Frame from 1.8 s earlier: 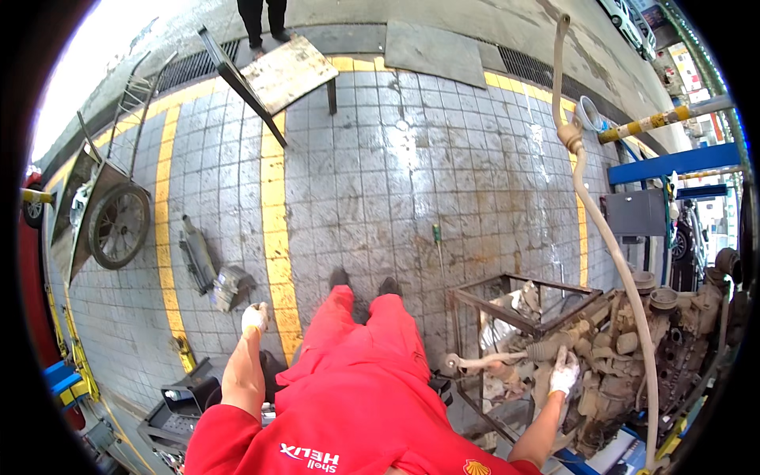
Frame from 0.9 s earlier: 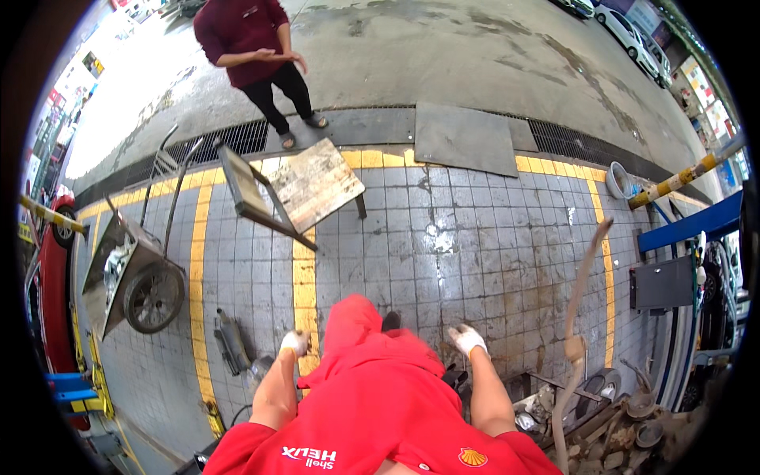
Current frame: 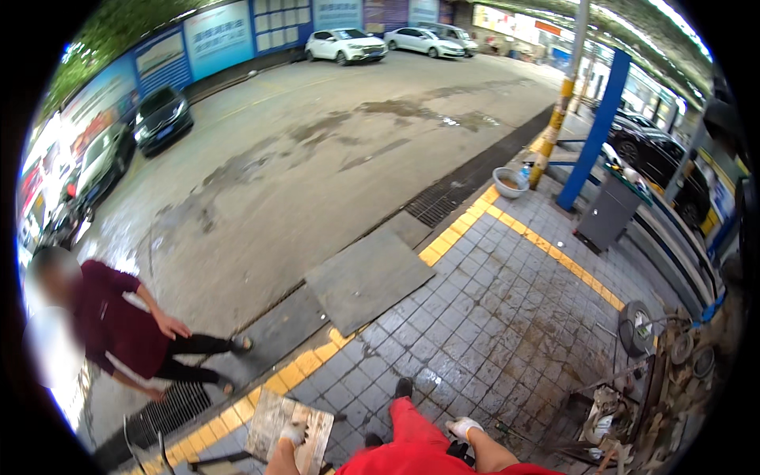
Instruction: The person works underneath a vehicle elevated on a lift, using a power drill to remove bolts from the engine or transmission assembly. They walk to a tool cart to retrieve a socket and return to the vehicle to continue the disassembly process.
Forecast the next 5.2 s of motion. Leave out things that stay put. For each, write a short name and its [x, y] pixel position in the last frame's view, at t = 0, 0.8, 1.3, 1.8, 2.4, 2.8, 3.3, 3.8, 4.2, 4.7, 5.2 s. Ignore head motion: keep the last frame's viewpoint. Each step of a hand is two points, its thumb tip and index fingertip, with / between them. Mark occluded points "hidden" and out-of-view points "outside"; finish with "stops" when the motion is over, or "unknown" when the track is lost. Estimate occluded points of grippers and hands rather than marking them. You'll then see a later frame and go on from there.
small metal bolt: hidden hidden hidden hidden hidden hidden [563, 222] [588, 232] [660, 274] hidden hidden
left hand: [306, 422]/[309, 429] [346, 336]/[346, 347] [366, 254]/[362, 260] [436, 226]/[433, 228] [410, 235]/[406, 236] [528, 190]/[527, 193] [566, 225]/[561, 225] [583, 227]/[582, 228] [659, 268]/[659, 274] [665, 277]/[663, 282] [659, 302]/[657, 307]
right hand: [446, 422]/[455, 421] [426, 285]/[429, 290] [474, 322]/[477, 334] [482, 318]/[483, 326] [521, 294]/[518, 300] [541, 282]/[535, 288] [568, 297]/[563, 304] [636, 275]/[633, 282] [663, 269]/[661, 277] [669, 279]/[668, 285] [593, 235]/[594, 233]

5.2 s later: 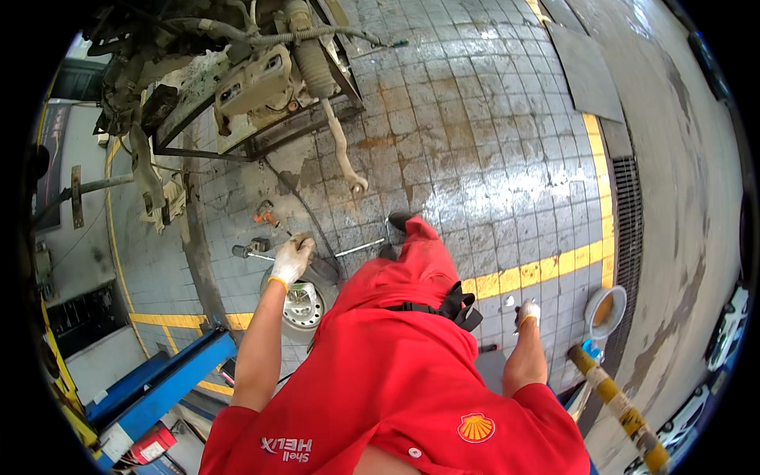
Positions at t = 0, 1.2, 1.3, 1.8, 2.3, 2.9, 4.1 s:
small metal bolt: hidden [549, 342] [558, 339] [582, 344] [604, 336] [626, 315] hidden
left hand: [309, 241]/[308, 237] [487, 246]/[483, 245] [512, 249]/[507, 248] [564, 222]/[554, 223] [612, 208]/[604, 207] [639, 227]/[633, 228] [646, 239]/[639, 238]
right hand: [514, 302]/[513, 310] [548, 344]/[544, 341] [557, 339]/[552, 335] [583, 341]/[577, 341] [605, 334]/[600, 333] [629, 312]/[623, 313] [651, 297]/[646, 295]

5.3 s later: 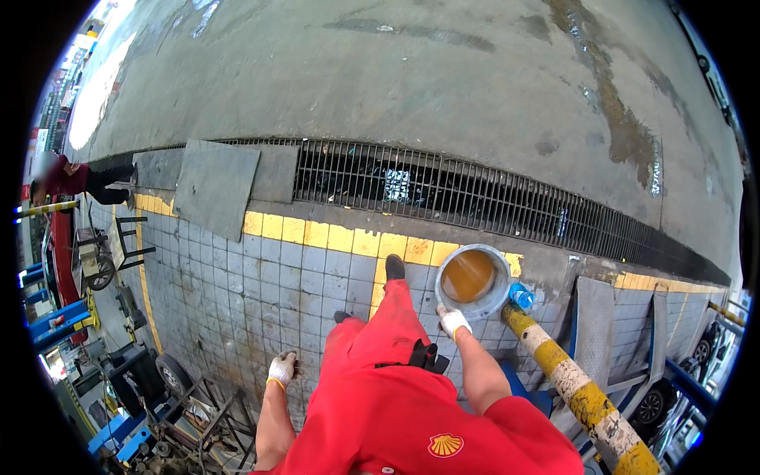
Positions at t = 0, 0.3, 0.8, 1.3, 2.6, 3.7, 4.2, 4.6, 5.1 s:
small metal bolt: hidden hidden hidden [422, 311] [242, 473] outside hidden hidden hidden
left hand: [292, 354]/[295, 354] [291, 357]/[294, 358] [296, 372]/[299, 374] [308, 399]/[309, 399] [311, 469]/[313, 464] outside outside outside outside
right hand: [439, 305]/[440, 313] [438, 304]/[439, 311] [435, 309]/[437, 318] [415, 316]/[419, 311] [244, 474]/[241, 471] outside outside/[208, 471] [210, 472]/[204, 467] [206, 469]/[205, 464]

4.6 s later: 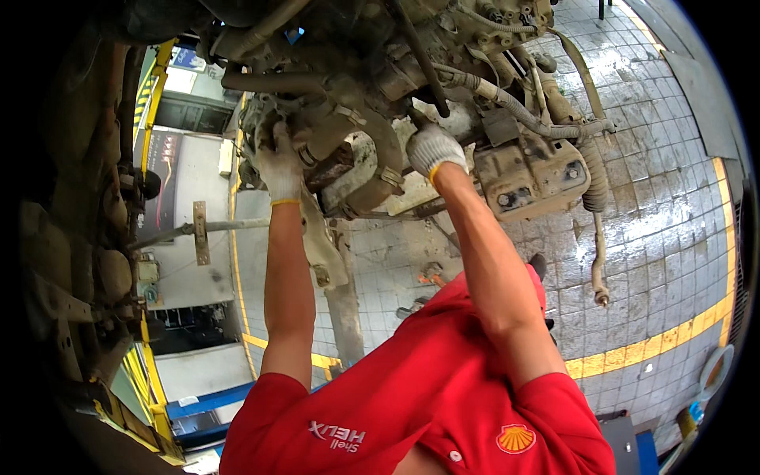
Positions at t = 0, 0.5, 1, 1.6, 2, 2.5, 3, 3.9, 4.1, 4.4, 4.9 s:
left hand: [282, 128]/[277, 122] [280, 79]/[272, 86] [277, 92]/[269, 88] [275, 88]/[269, 87] [284, 94]/[276, 83] [285, 93]/[276, 82] [280, 102]/[270, 91] stops

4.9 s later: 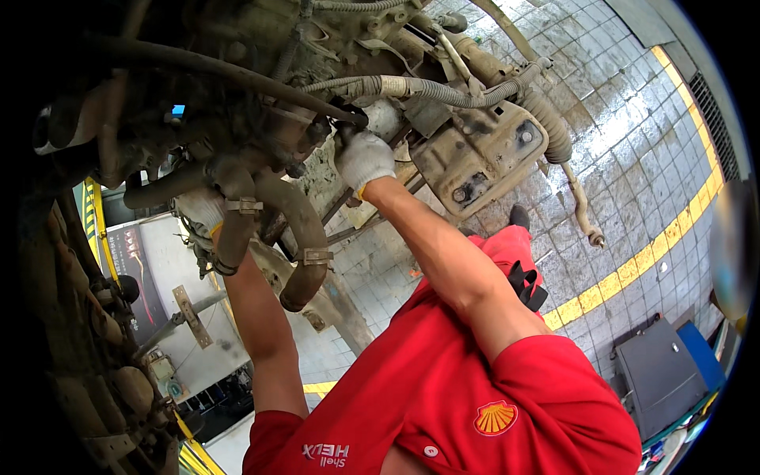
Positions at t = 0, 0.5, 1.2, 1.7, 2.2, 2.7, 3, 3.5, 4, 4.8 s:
left hand: [200, 173]/[188, 165] [200, 176]/[189, 167] [199, 171]/[189, 162] [201, 175]/[191, 164] [208, 195]/[198, 181] [211, 195]/[202, 181] [214, 198]/[205, 184] [213, 185]/[204, 173] [212, 179]/[204, 167] [212, 177]/[206, 163]
right hand: [341, 148]/[348, 142] [335, 140]/[334, 134] [336, 154]/[335, 130] [347, 159]/[343, 153] [338, 170]/[332, 132] [344, 161]/[344, 140] [339, 147]/[339, 131] [329, 138]/[334, 137] [327, 142]/[332, 140] [326, 138]/[329, 130]

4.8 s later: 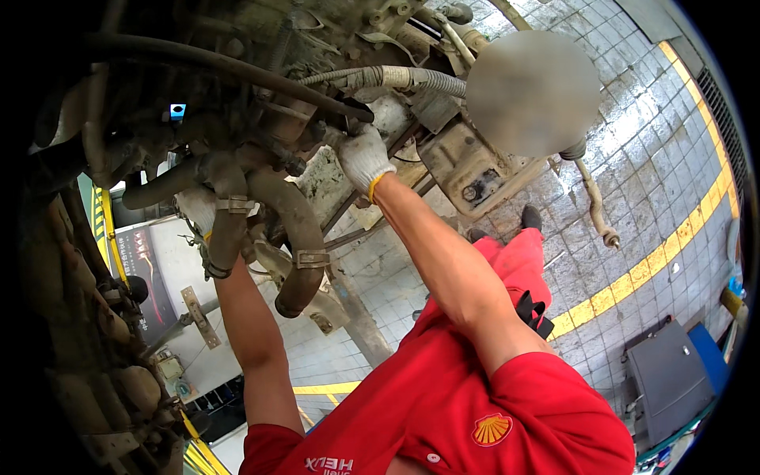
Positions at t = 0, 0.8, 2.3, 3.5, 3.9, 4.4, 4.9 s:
left hand: [216, 184]/[209, 170] [226, 205]/[222, 189] [237, 216]/[235, 199] [223, 188]/[218, 172] [226, 191]/[220, 176] [228, 183]/[221, 168] [226, 190]/[218, 176]

